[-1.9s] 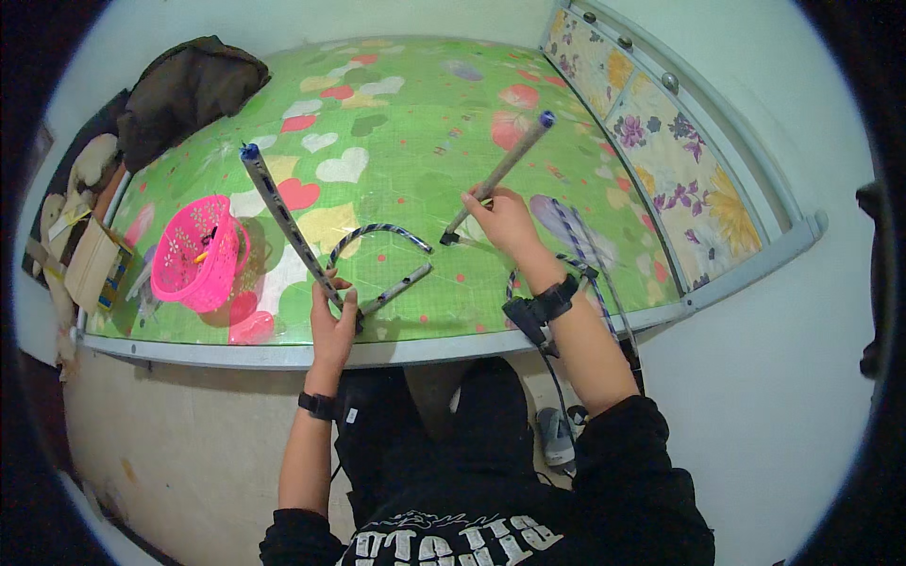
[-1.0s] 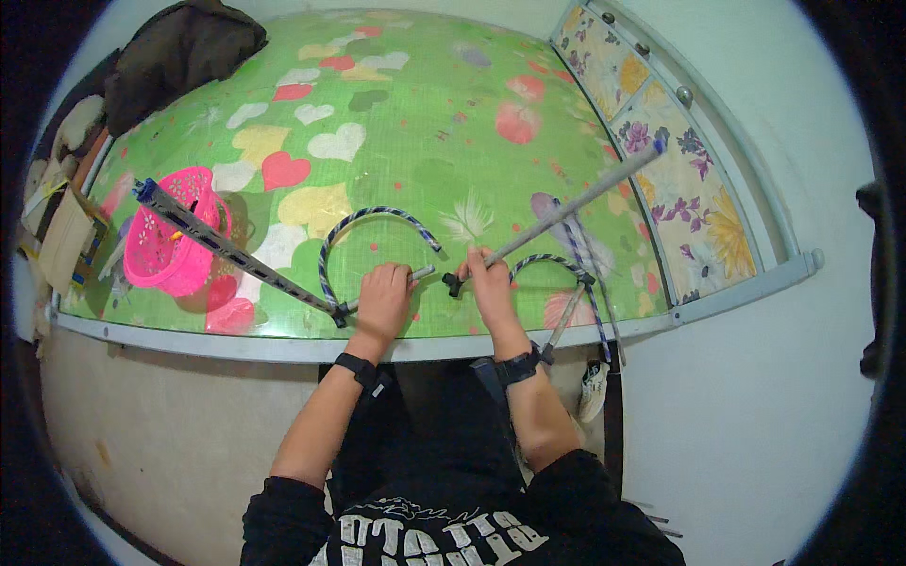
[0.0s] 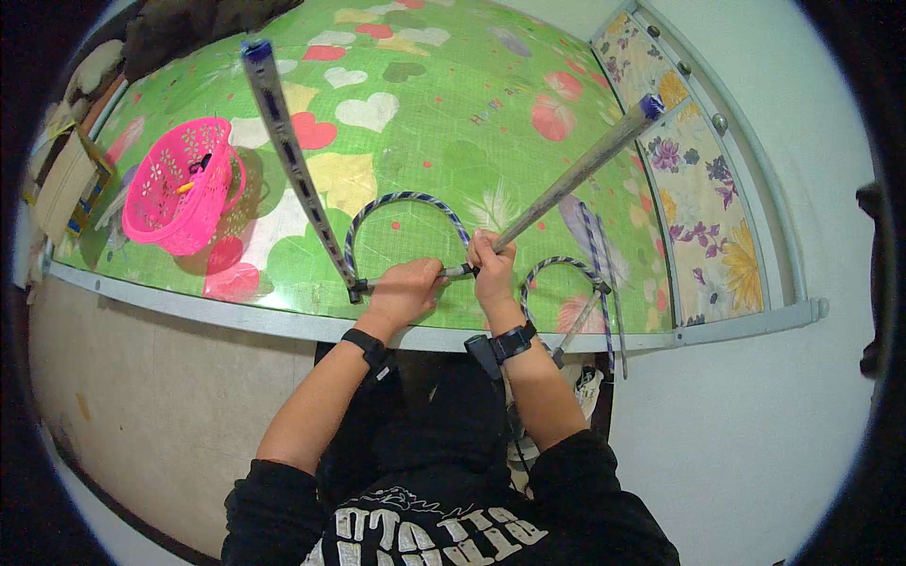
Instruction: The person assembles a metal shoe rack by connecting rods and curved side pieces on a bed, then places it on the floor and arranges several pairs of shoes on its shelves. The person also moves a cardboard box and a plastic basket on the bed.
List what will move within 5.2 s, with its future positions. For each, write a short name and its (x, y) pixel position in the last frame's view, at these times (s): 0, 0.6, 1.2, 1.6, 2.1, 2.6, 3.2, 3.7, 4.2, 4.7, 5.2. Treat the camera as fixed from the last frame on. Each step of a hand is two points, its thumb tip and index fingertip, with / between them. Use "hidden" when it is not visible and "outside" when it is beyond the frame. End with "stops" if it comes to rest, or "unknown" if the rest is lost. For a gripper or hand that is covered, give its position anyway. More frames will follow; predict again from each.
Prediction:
curved rack side piece with long rod attached: (326, 238) (328, 237) (320, 238) (325, 238) (346, 236) (370, 232) (374, 239) (365, 238) (348, 230) stops
grey rod with blue tip and black connector: (569, 181) (540, 159) (534, 169) (534, 169) (551, 177) (560, 177) (556, 184) (546, 172) (543, 167) (527, 150) (519, 144)
thin blue-patterned rod: (599, 276) (599, 276) (602, 280) (598, 289) (697, 340) (535, 176) (498, 177) (511, 194) (458, 178) (409, 140) (433, 156)
left hand: (443, 283)/(434, 277) (441, 279)/(429, 276) (440, 279)/(434, 260) (340, 311)/(310, 283) (362, 301)/(355, 272) (368, 305)/(360, 274) (369, 305)/(360, 278) (368, 304)/(359, 275) (367, 298)/(351, 273) stops
right hand: (477, 229)/(482, 259) (470, 245)/(476, 240) (594, 323)/(610, 318) (600, 322)/(609, 323) (666, 295)/(650, 306) (432, 213)/(431, 255) (405, 224)/(414, 261) (418, 220)/(415, 257) (397, 282)/(422, 241) (374, 218)/(394, 243) (380, 243)/(386, 246)

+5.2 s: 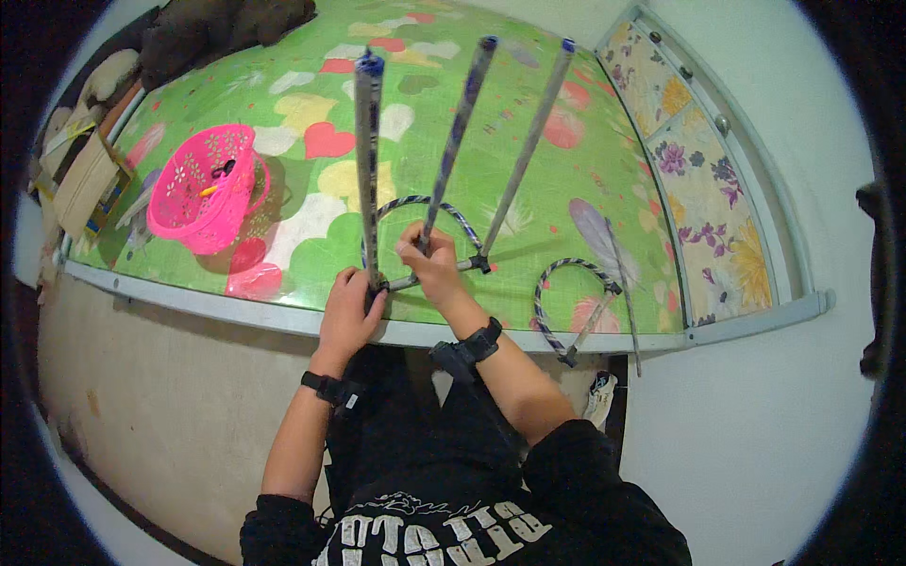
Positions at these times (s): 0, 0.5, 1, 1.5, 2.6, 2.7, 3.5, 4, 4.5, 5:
curved rack side piece with long rod attached: (369, 233) (364, 244) (364, 244) (364, 244) (385, 232) (382, 234) (400, 281) stops
grey rod with blue tip and black connector: (528, 149) (524, 146) (524, 146) (524, 146) (543, 143) (531, 162) (546, 148) (546, 148) (539, 159) (570, 183)
thin blue-patterned rod: (450, 156) (443, 156) (443, 156) (443, 156) (469, 154) (463, 155) (516, 234) stops
thin grey patterned rod: (627, 294) (627, 294) (622, 294) (686, 313) (527, 170) (513, 160) (481, 162) (480, 174) (554, 205) (543, 203)
left hand: (382, 295)/(372, 279) (359, 321)/(346, 302) (415, 344)/(414, 334) (369, 281)/(314, 232) (384, 297)/(377, 275) (383, 296)/(372, 274) (519, 120)/(558, 28) (541, 78)/(539, 42) (541, 84)/(528, 71) (527, 75)/(521, 55)
right hand: (398, 244)/(404, 247) (596, 305)/(606, 304) (627, 322)/(636, 324) (670, 296)/(661, 310) (460, 203)/(469, 239) (457, 204)/(463, 239) (442, 214)/(443, 238) (430, 222)/(432, 234) (472, 195)/(478, 212) (486, 214)/(491, 234)

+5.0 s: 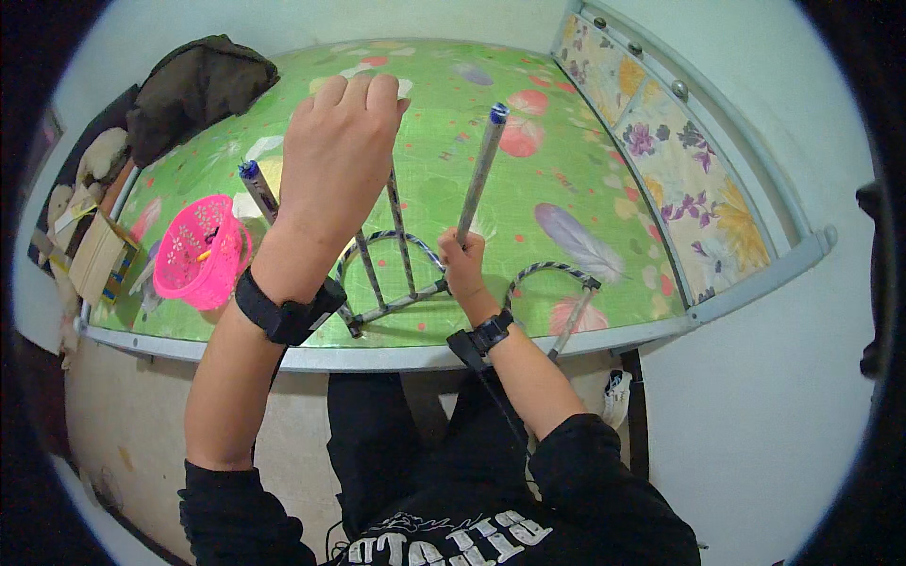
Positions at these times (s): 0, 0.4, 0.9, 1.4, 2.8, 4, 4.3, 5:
curved rack side piece with long rod attached: (345, 314) (345, 314) (345, 314) (345, 314) (345, 314) (345, 314) (345, 314) (324, 278)
thin blue-patterned rod: (364, 252) (364, 252) (364, 252) (364, 252) (356, 220) (353, 221) (355, 221) (317, 158)
thin grey patterned rod: (398, 219) (368, 220) (368, 220) (368, 220) (346, 192) (392, 204) (391, 204) (369, 177)
curved striped rack side piece: (549, 301) (549, 301) (549, 307) (580, 306) (281, 30) (368, 66) (371, 62) (361, 69)
left hand: (396, 109)/(386, 94) (389, 115)/(400, 63) (400, 108)/(404, 39) (329, 394)/(325, 387) (198, 83)/(220, 76) (281, 74)/(304, 76) (285, 78)/(304, 80) (255, 100)/(276, 82)
right hand: (439, 237)/(448, 255) (456, 253)/(468, 231) (571, 305)/(588, 301) (603, 299)/(601, 301) (351, 151)/(336, 143) (340, 176)/(358, 176) (341, 174)/(361, 177) (328, 176)/(360, 180)

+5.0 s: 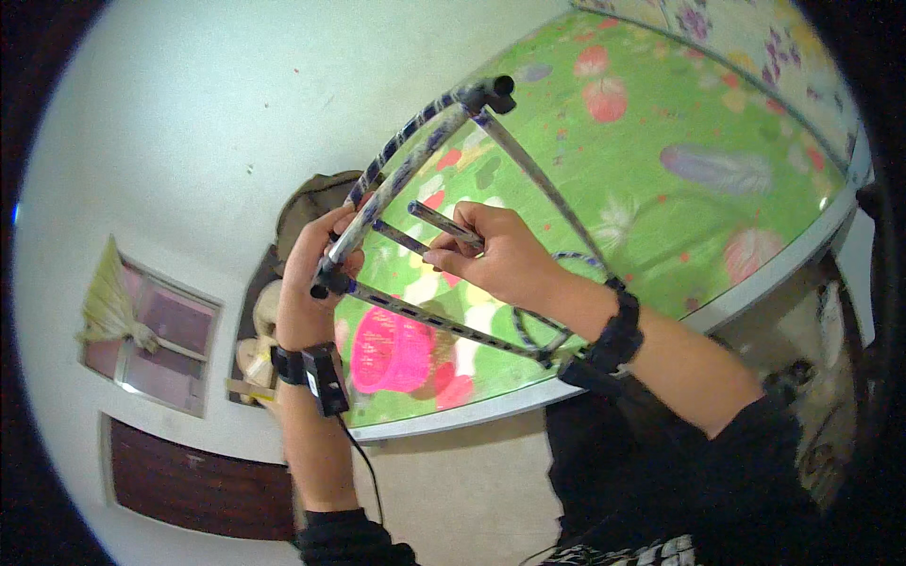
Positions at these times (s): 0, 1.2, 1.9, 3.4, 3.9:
grey rod with blue tip and black connector: (549, 191) (562, 192) (569, 193) (557, 189) (559, 192)
left hand: (342, 236)/(351, 213) (335, 224)/(357, 210) (346, 233)/(353, 205) (336, 254)/(338, 218) (342, 237)/(354, 228)
right hand: (428, 259)/(458, 247) (440, 249)/(475, 236) (443, 257)/(476, 238) (441, 261)/(472, 253) (445, 259)/(477, 253)

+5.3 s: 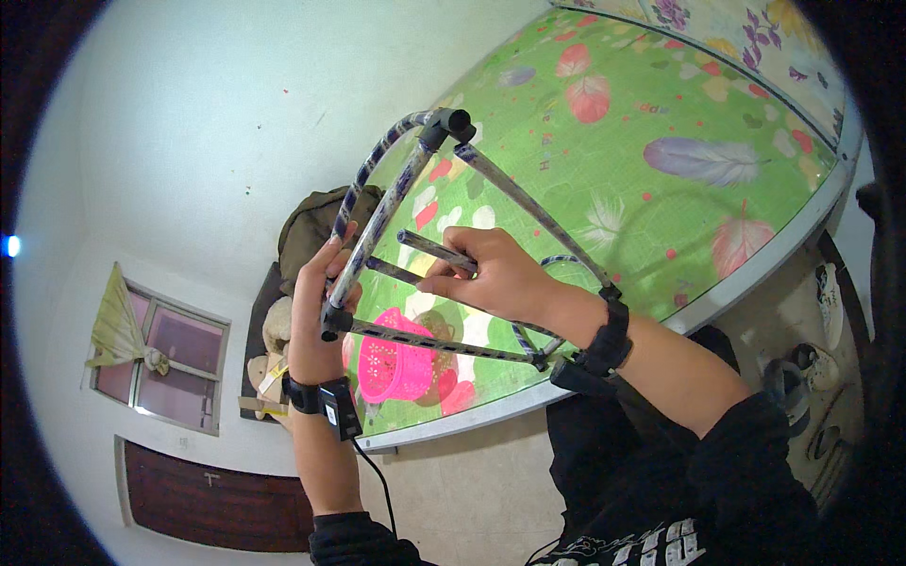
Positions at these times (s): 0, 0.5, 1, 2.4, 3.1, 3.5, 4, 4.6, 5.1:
curved rack side piece with long rod attached: (464, 348) (468, 350) (471, 350) (482, 347) (470, 347) (466, 353) (469, 353) (470, 351) (466, 343)
thin blue-patterned rod: (416, 280) (421, 273) (419, 277) (454, 241) (423, 275) (417, 276) (418, 277) (417, 280) (410, 284)
thin grey patterned rod: (462, 262) (467, 256) (466, 262) (493, 238) (463, 272) (457, 277) (459, 276) (458, 278) (444, 280)
curved striped rack side piece: (382, 202) (384, 198) (379, 203) (395, 161) (371, 202) (376, 205) (379, 205) (375, 209) (363, 206)
left hand: (335, 247)/(356, 236) (348, 265)/(350, 233) (341, 228)/(344, 214) (399, 183)/(390, 178) (354, 292)/(345, 244) (364, 280)/(351, 248) (364, 275)/(352, 246) (359, 279)/(348, 253) (340, 277)/(331, 252)
right hand: (425, 285)/(462, 269) (428, 285)/(465, 266) (427, 287)/(466, 272) (460, 248)/(479, 189) (434, 286)/(437, 276) (427, 286)/(428, 276) (425, 286)/(429, 279) (428, 287)/(432, 279) (424, 294)/(427, 282)

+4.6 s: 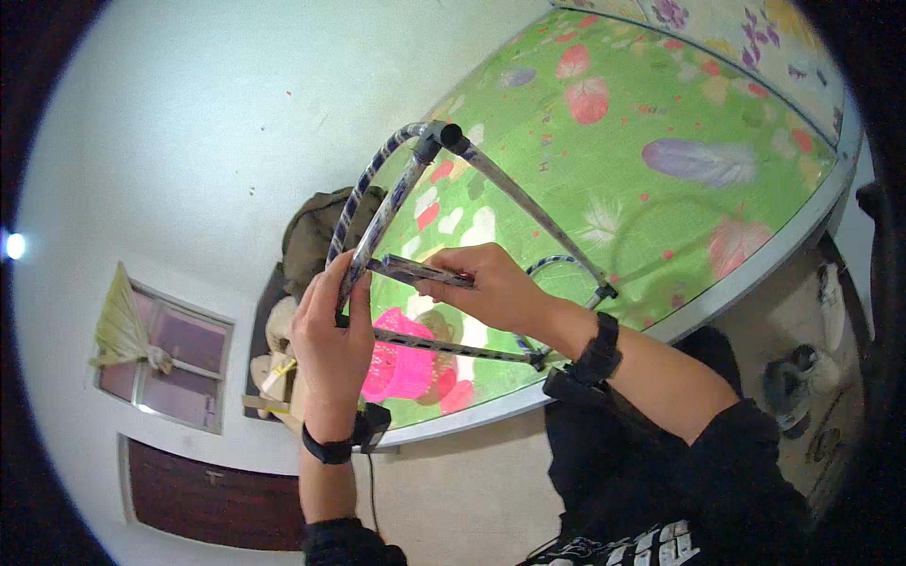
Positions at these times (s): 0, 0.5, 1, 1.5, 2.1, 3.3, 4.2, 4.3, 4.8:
curved rack side piece with long rod attached: (464, 350) (461, 342) (472, 347) (473, 350) (463, 358) (440, 370) stops
grey rod with blue tip and black connector: (535, 211) (531, 213) (537, 211) (540, 212) (534, 209) (495, 204) (477, 197) (475, 194) (491, 195)
thin blue-patterned rod: (413, 280) (406, 285) (410, 290) (456, 299) (466, 308) (446, 317) (437, 315) stops
thin grey patterned rod: (453, 279) (440, 281) (448, 279) (466, 247) (468, 234) (474, 264) (472, 279) stops
left hand: (357, 279)/(346, 255) (338, 278)/(330, 254) (371, 278)/(346, 258) (381, 268)/(354, 259) (392, 270)/(364, 257) (403, 265)/(375, 259) (402, 263)/(383, 272) (403, 264)/(383, 273) (409, 268)/(382, 264)
right hand: (424, 287)/(428, 280) (420, 294)/(423, 282) (422, 291)/(436, 294) (433, 246)/(445, 267) (428, 228)/(446, 234) (436, 162)/(422, 215) (413, 179)/(438, 213) (413, 180)/(438, 214) (427, 180)/(441, 203)

